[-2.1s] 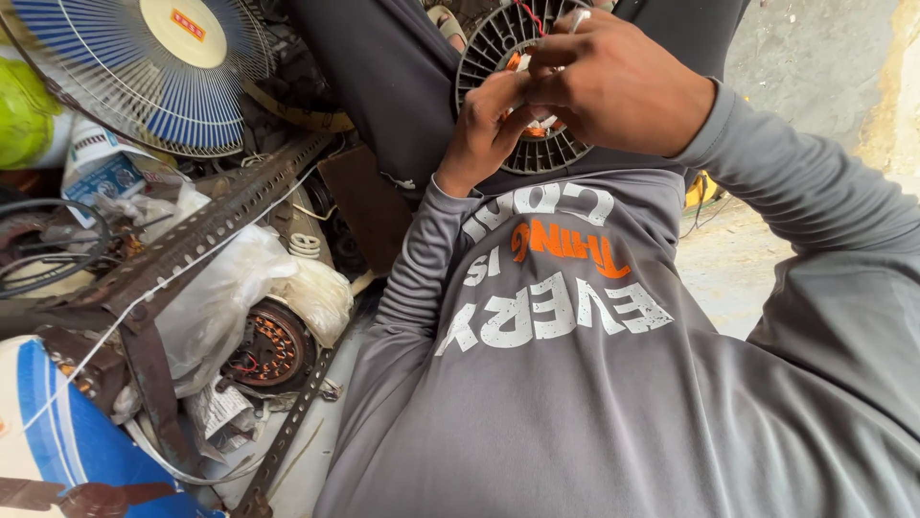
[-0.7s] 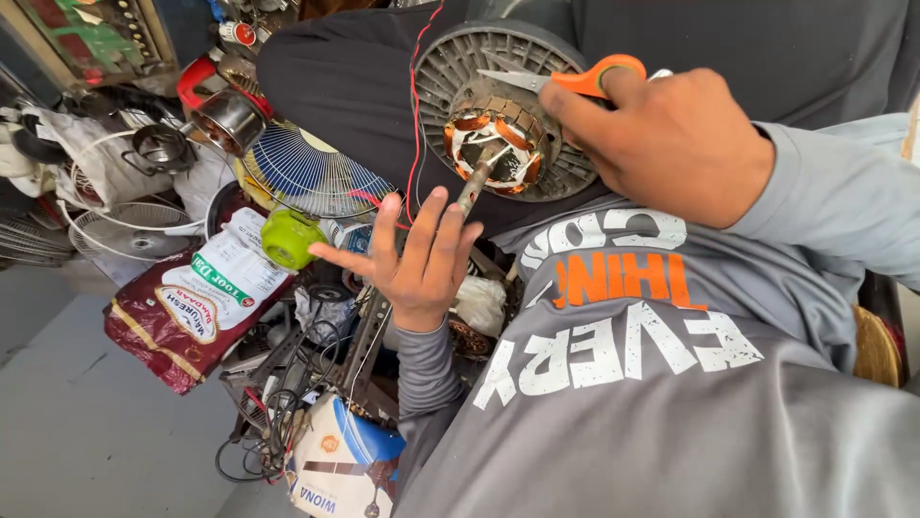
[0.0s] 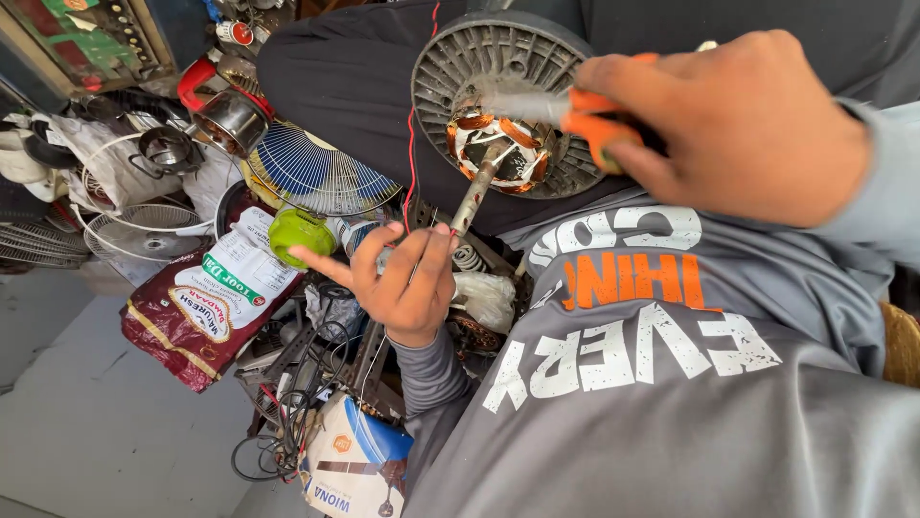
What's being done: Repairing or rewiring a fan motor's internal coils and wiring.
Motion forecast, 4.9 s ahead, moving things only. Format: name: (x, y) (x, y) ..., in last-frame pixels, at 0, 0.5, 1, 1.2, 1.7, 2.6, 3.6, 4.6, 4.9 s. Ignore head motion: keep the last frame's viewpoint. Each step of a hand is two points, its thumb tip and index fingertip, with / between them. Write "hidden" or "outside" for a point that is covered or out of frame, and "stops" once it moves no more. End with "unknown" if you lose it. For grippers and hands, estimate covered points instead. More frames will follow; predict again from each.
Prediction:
orange-handled scissors: (572, 111) (581, 216) (579, 198) (585, 200) (631, 93) (655, 82) stops
fan motor with copper coils and round housing: (503, 112) (511, 118) (504, 134) (494, 140) (487, 149) (465, 153) (478, 150) (482, 149) (472, 148)
twisted red and black wire: (413, 151) (413, 163) (415, 175) (406, 182) (415, 172) (395, 180) (405, 173) stops
left hand: (453, 231)/(449, 230) (467, 237)/(453, 243) (462, 250)/(448, 233) (449, 245)/(441, 245) (469, 239)/(454, 234) (449, 244)/(439, 235) (459, 235)/(455, 224) stops
right hand: (602, 122)/(600, 84) (614, 265)/(633, 218) (593, 249)/(603, 196) (597, 240)/(604, 192) (602, 161)/(586, 121) (503, 179)/(487, 164) (514, 173)/(502, 161) (522, 171)/(512, 158) (521, 171)/(502, 156)

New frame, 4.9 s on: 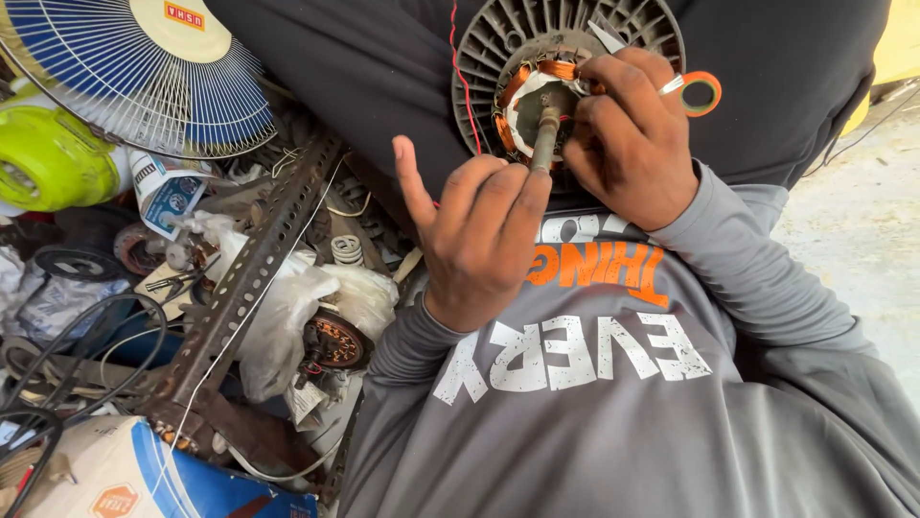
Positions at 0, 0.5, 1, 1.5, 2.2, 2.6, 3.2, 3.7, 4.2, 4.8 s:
fan motor with copper coils and round housing: (563, 86) (550, 86) (522, 86) (515, 100) (476, 129) (498, 139) (512, 143) (499, 152) stops
twisted red and black wire: (466, 101) (448, 100) (426, 95) (435, 115) (434, 146) (433, 166) (440, 159) (425, 176) (434, 169) (464, 156)
left hand: (538, 183)/(541, 170) (536, 183)/(534, 174) (507, 196)/(509, 179) (502, 202)/(510, 174) (502, 210)/(509, 189) (501, 218)/(494, 207) (506, 206)/(505, 194) (496, 228)/(492, 221) (500, 230)/(493, 207) (531, 221)/(511, 178)
right hand: (577, 130)/(584, 106) (588, 125)/(587, 109) (586, 130)/(581, 114) (555, 146)/(546, 120) (652, 154)/(647, 139) (572, 169)/(574, 170) (576, 165)/(582, 157) (601, 160)/(594, 159) (618, 148)/(618, 149) (566, 162)/(580, 167)

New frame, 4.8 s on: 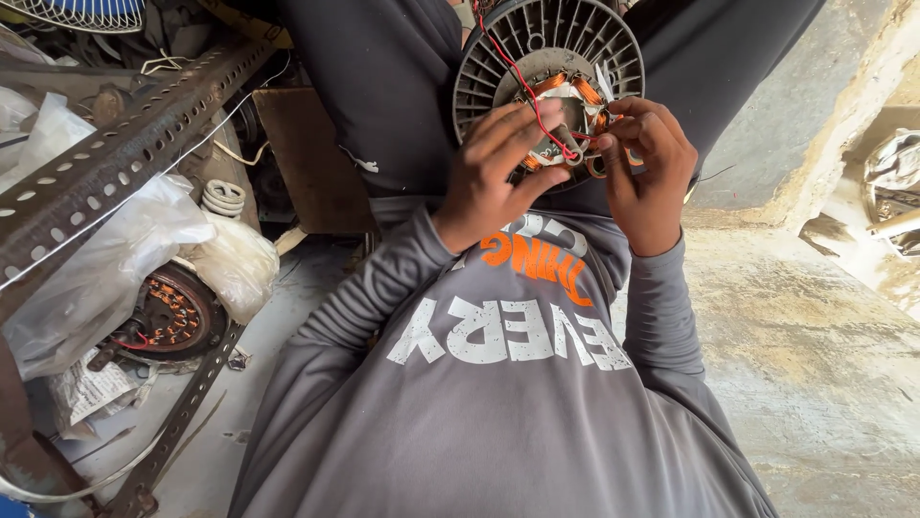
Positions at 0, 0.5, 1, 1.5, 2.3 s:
orange-handled scissors: (609, 107) (609, 107) (609, 107) (622, 123) (529, 204)
fan motor with copper coils and round housing: (552, 92) (573, 91) (581, 93) (586, 89) (604, 104)
twisted red and black wire: (523, 86) (569, 48) (590, 105) (577, 104) (585, 99)
left hand: (569, 169)/(559, 124) (601, 128)/(600, 106) (587, 100)/(580, 90) (555, 91)/(548, 97) (563, 78)/(554, 80)
right hand: (604, 129)/(612, 137) (615, 129)/(619, 141) (622, 126)/(628, 131) (623, 151)/(650, 130) (537, 253)/(545, 219)

